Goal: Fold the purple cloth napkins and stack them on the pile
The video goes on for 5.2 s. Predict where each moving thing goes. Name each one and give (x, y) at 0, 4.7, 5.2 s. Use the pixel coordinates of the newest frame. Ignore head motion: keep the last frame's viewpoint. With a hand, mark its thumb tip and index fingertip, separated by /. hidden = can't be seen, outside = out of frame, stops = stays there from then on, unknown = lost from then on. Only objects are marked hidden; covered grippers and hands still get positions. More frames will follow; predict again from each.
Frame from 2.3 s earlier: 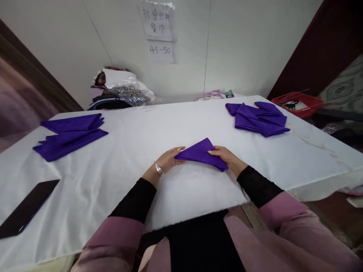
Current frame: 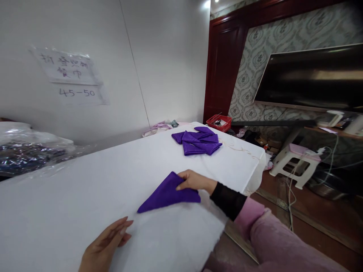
purple cloth napkin: (168, 193) (221, 153) (221, 153)
left hand: (126, 226)/(126, 219) (132, 229)/(134, 224) (102, 232)/(106, 228)
right hand: (176, 191)/(172, 188) (203, 165)/(203, 157) outside/(122, 265)

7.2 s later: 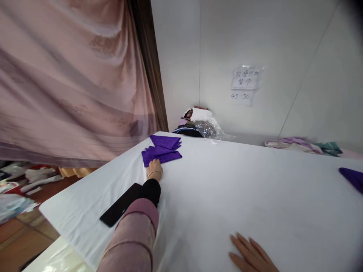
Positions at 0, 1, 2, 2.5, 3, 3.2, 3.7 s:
purple cloth napkin: (161, 156) (233, 205) (315, 237) (292, 223) (310, 236) (310, 230) (299, 232)
left hand: (162, 164)/(160, 161) (229, 218)/(233, 220) (241, 220)/(240, 214) (263, 228)/(253, 230) (270, 233)/(253, 232) (274, 237)/(258, 235) (280, 262)/(268, 263)
right hand: outside/(226, 254) (267, 227)/(266, 206) (303, 209)/(286, 205) (265, 220)/(264, 208) (271, 228)/(270, 195) (282, 222)/(290, 191) (323, 217)/(329, 199)

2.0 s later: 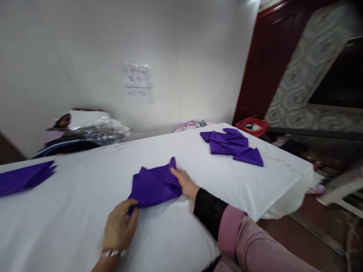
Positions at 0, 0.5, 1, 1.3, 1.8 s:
left hand: (139, 207)/(141, 202) (161, 198)/(158, 205) (161, 198)/(153, 208) (156, 200)/(151, 207) (159, 212)/(156, 220)
right hand: (172, 169)/(169, 173) (156, 193)/(156, 184) (155, 195)/(157, 173) (172, 184)/(173, 162) (191, 166)/(193, 155)

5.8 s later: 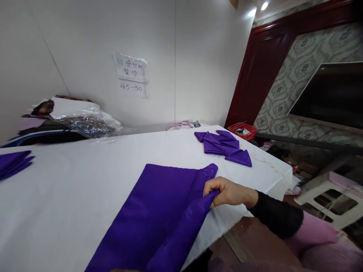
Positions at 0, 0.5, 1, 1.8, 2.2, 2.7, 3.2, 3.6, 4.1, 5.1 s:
purple cloth napkin: (161, 215) (144, 170) (137, 158) (142, 215) (130, 207) (125, 200) (122, 200) (121, 199) (119, 197) (130, 187)
right hand: (209, 209)/(207, 201) (183, 134)/(182, 133) (205, 149)/(200, 147) (203, 217)/(196, 210) (154, 165)/(152, 158) (135, 158)/(131, 153) (133, 160)/(131, 156) (132, 159)/(130, 157) (113, 188)/(111, 178) (166, 179)/(166, 169)

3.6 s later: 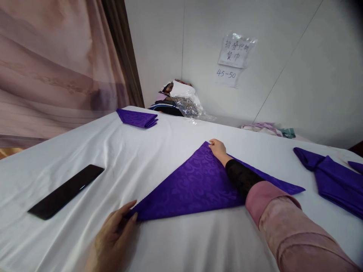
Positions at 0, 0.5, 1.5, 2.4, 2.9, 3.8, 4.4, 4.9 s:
purple cloth napkin: (200, 184) (203, 184) (214, 181) (214, 181) (214, 181) (214, 181) (218, 183) (218, 182)
left hand: (136, 215)/(133, 202) (138, 216)/(138, 203) (192, 208)/(187, 185) (193, 207)/(189, 185) (204, 212)/(197, 186) (155, 215)/(150, 192) (144, 207)/(139, 199) (144, 205)/(138, 205)
right hand: (210, 146)/(208, 142) (196, 167)/(194, 156) (247, 194)/(245, 177) (272, 195)/(272, 179) unknown

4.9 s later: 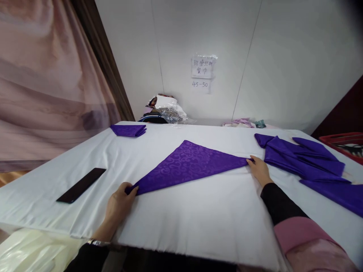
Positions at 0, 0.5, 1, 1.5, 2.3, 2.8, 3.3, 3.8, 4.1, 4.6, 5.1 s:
purple cloth napkin: (188, 164) (188, 165) (187, 165) (207, 160) (211, 158) (212, 158) (212, 158) (213, 158) (213, 158) (211, 158) (209, 163)
left hand: (137, 186)/(133, 188) (133, 185)/(131, 182) (134, 185)/(131, 183) (194, 156)/(193, 154) (203, 177)/(208, 169) (202, 176)/(205, 173) (204, 176)/(206, 175) (204, 176)/(206, 175) (203, 176)/(205, 175) (201, 174)/(203, 176) (185, 171)/(187, 172)
right hand: (248, 159)/(249, 156) (250, 161)/(249, 157) (248, 159)/(246, 154) (183, 182)/(189, 158) (240, 158)/(241, 156) (249, 157)/(249, 159) (251, 158)/(250, 159) (255, 161)/(253, 160) (255, 162)/(254, 159) (254, 161)/(254, 162) (257, 184)/(254, 183)

